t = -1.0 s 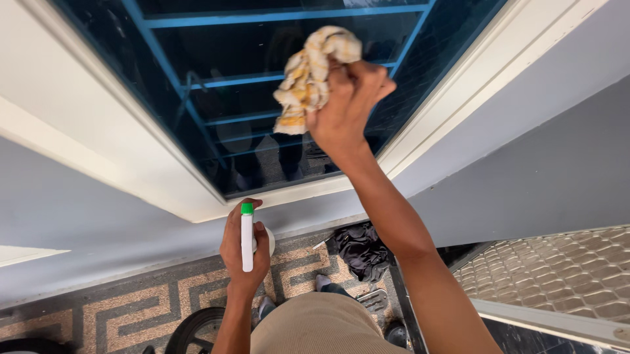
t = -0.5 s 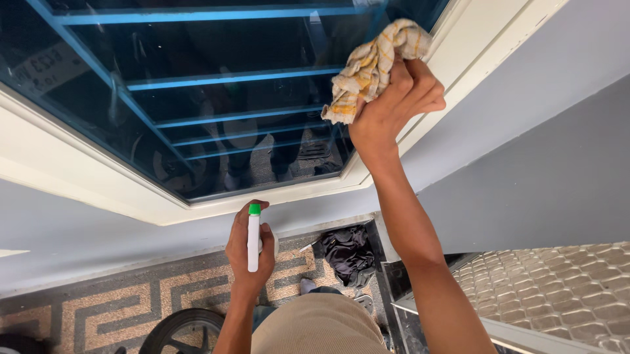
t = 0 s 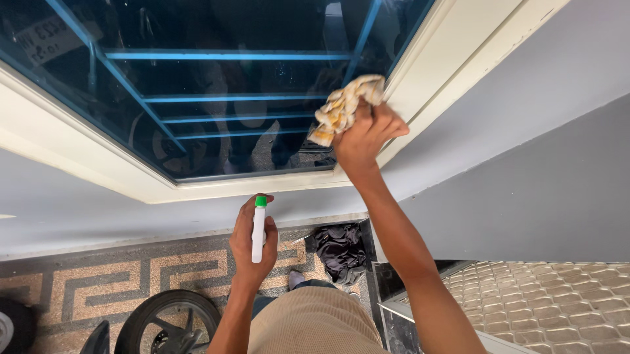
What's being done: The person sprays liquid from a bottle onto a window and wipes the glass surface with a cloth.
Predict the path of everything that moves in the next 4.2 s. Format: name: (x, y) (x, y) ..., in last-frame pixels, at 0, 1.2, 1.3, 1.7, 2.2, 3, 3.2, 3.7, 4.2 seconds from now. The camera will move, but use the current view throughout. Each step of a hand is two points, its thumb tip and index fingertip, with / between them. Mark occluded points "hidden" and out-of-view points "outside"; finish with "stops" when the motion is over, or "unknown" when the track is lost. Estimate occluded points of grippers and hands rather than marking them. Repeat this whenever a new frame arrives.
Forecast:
white spray bottle with green nozzle: (260, 231) (230, 246) (217, 248) (158, 254) (93, 251) (128, 247) (163, 246) (238, 241) (261, 234)
white and yellow checked cloth: (343, 106) (278, 149) (273, 136) (151, 62) (152, 130) (155, 19) (257, 16) (388, 42) (339, 140)
left hand: (269, 218)/(264, 194) (234, 232)/(226, 212) (223, 233)/(213, 212) (168, 236)/(154, 213) (111, 230)/(96, 207) (146, 229)/(134, 204) (180, 229)/(171, 204) (249, 225)/(246, 202) (272, 221)/(267, 199)
right hand: (342, 113)/(361, 101) (283, 155)/(287, 145) (276, 143)/(283, 129) (162, 79)/(167, 45) (165, 141)/(151, 121) (163, 13)/outside (253, 8)/outside (370, 57)/(409, 36) (340, 143)/(352, 138)

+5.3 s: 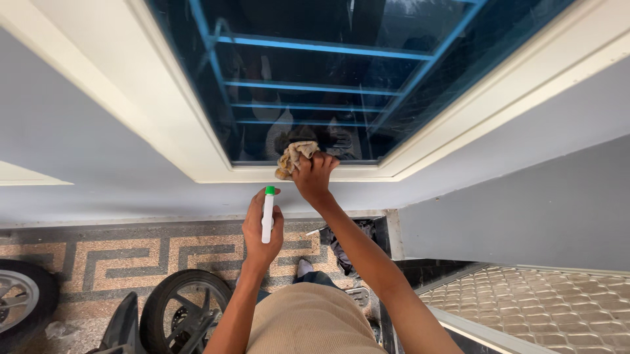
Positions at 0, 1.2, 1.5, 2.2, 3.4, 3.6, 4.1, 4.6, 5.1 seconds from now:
white spray bottle with green nozzle: (268, 217) (197, 198) (226, 199) (293, 209) (250, 210) (235, 210) (186, 214) (151, 211) (153, 212)
white and yellow checked cloth: (294, 156) outside (397, 3) (410, 111) (359, 176) (354, 171) (334, 80) (269, 131) (230, 105)
left hand: (276, 208)/(272, 188) (213, 182)/(209, 156) (241, 184)/(239, 159) (304, 193)/(307, 171) (263, 202)/(263, 180) (251, 197)/(248, 174) (202, 197)/(193, 173) (169, 195)/(162, 172) (171, 196)/(166, 174)
right hand: (298, 165)/(301, 156) outside outside (413, 122)/(431, 108) (364, 169)/(381, 163) (359, 167)/(378, 160) (331, 77)/(360, 65) (273, 125)/(284, 116) (231, 111)/(245, 95)

